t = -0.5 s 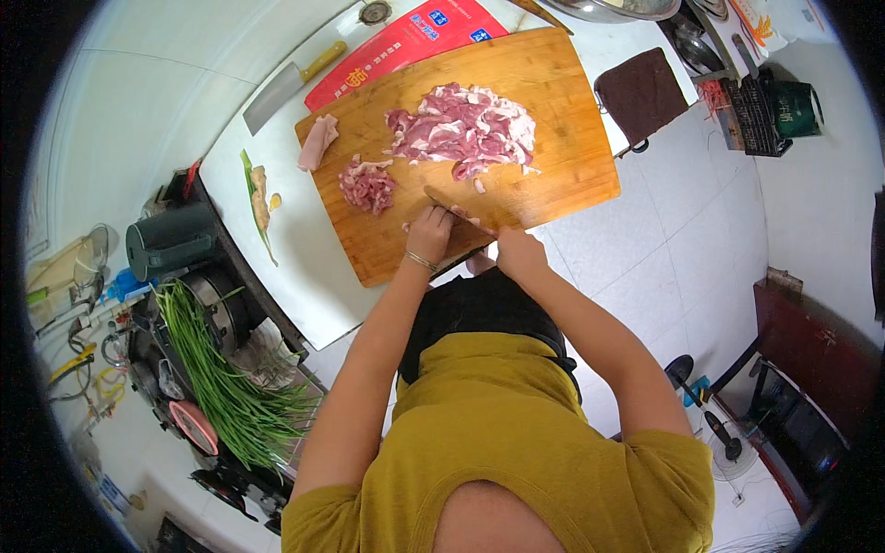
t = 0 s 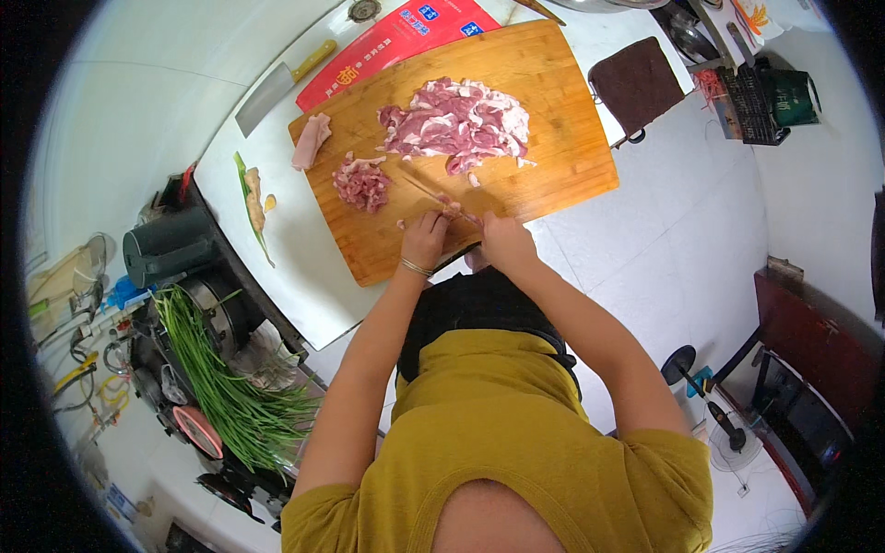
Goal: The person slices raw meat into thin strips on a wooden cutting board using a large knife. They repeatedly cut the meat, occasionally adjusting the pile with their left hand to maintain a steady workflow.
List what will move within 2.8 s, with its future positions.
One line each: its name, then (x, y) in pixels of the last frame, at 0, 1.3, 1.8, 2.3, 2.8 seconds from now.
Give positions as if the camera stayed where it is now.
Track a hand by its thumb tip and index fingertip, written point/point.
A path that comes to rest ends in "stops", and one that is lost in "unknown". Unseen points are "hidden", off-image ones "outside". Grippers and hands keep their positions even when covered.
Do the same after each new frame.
black-handled cleaver: (460, 212) (494, 183) (478, 206) (426, 227) (419, 216)
small bunch of raw meat slices: (449, 209) (462, 164) stops
left hand: (443, 229)/(448, 216) (476, 197)/(482, 184) (386, 206)/(387, 197) (409, 208)/(412, 188) (364, 186)/(367, 175)
right hand: (490, 233)/(492, 229) (516, 210)/(525, 211) (503, 219)/(506, 216) (439, 217)/(441, 213) (440, 208)/(440, 204)

